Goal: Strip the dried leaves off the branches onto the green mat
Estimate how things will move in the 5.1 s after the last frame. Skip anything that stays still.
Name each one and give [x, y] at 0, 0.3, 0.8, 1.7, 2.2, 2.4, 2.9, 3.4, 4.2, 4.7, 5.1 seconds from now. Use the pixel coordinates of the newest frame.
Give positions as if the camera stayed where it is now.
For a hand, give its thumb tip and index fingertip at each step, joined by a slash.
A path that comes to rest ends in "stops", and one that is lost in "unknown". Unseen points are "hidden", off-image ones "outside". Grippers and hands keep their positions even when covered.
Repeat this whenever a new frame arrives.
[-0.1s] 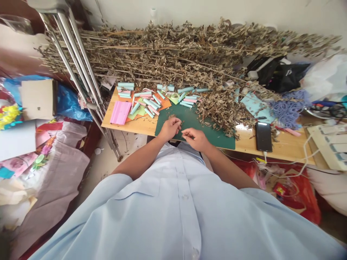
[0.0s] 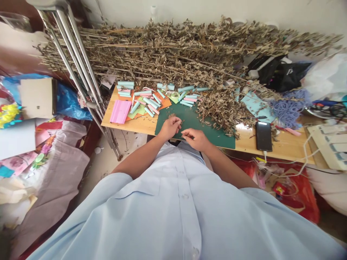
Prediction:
right hand: [184, 137]/[182, 134] [184, 139]/[180, 136] [187, 130]/[185, 127] [183, 123]/[180, 115] [180, 124]/[180, 121] [179, 124]/[179, 124] [181, 125]/[180, 126] [183, 125]/[181, 127] [182, 127]/[181, 129] [181, 124]/[181, 127] [186, 123]/[185, 124]

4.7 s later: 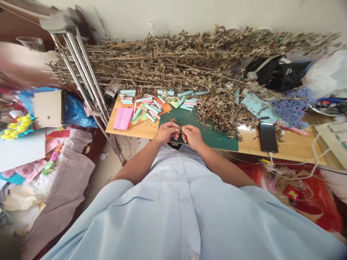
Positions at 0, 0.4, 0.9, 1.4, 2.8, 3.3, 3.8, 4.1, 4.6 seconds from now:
right hand: [182, 127]/[182, 131] [187, 126]/[186, 127] [188, 126]/[184, 125] [183, 129]/[182, 130] [183, 128]/[181, 129] [182, 129]/[181, 130] [187, 125]/[187, 125] [186, 126]/[185, 125] [189, 128]/[187, 125]

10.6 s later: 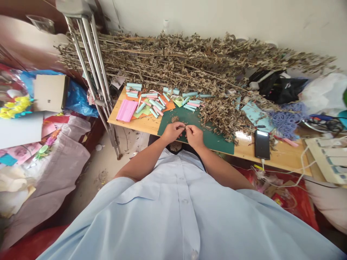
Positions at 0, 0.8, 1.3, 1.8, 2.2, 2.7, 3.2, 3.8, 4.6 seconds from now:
right hand: [187, 127]/[185, 128] [187, 131]/[186, 133] [185, 144]/[180, 143] [185, 129]/[184, 125] [185, 127]/[183, 127] [184, 127]/[186, 125] [185, 126]/[187, 124] [186, 124]/[188, 123] [184, 127]/[183, 127]

